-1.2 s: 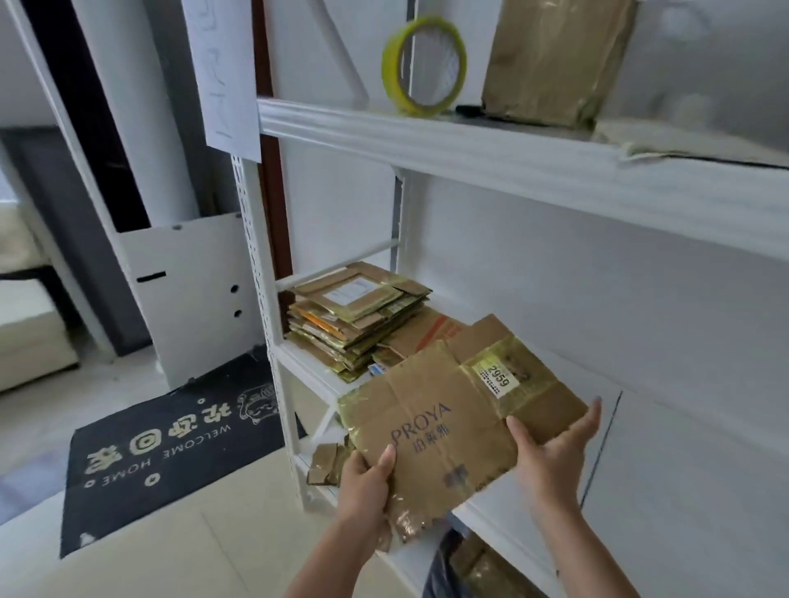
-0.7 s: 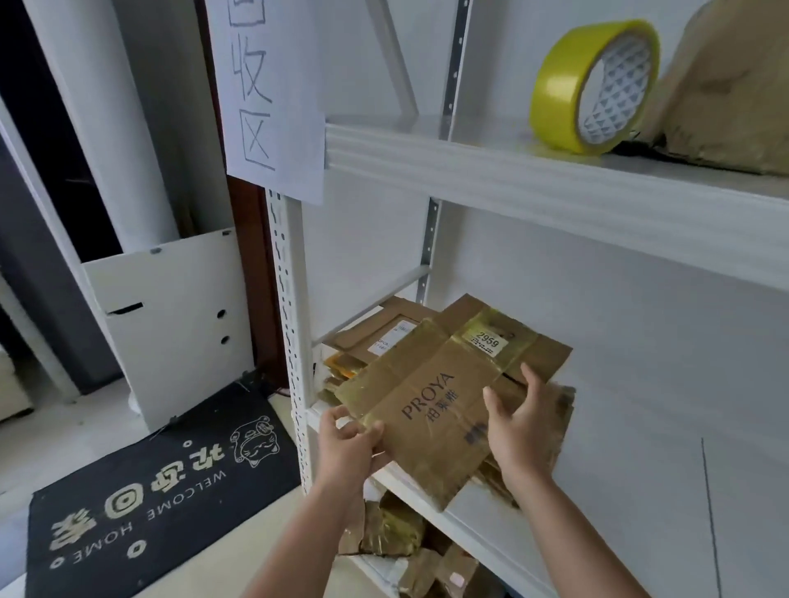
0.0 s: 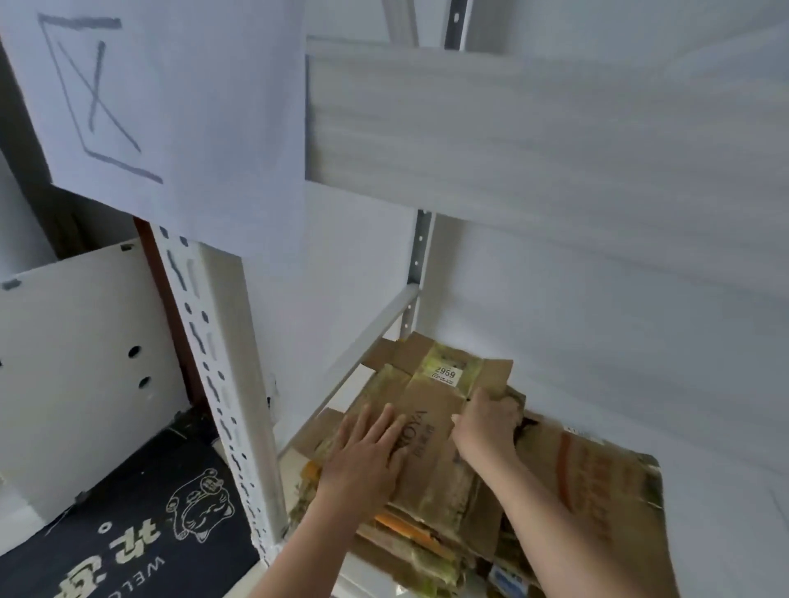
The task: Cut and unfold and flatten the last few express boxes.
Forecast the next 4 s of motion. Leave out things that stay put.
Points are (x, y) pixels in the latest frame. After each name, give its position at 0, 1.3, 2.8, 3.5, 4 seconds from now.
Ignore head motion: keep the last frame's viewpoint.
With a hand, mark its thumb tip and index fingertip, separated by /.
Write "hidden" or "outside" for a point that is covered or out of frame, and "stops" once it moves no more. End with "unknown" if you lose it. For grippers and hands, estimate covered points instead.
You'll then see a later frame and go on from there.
flattened PROYA cardboard box: (425, 438) (410, 422) (413, 390) stops
flattened cardboard box with red print: (592, 499) (581, 501) (588, 533) (578, 539) (572, 536)
left hand: (405, 438)/(404, 404) (452, 453)/(475, 420) (606, 583)/(539, 495) (587, 557)/(585, 503) (576, 556)/(568, 502)
right hand: (459, 412)/(480, 389) (612, 514)/(683, 492) (635, 570)/(644, 530) (610, 547)/(617, 499) (596, 544)/(605, 506)

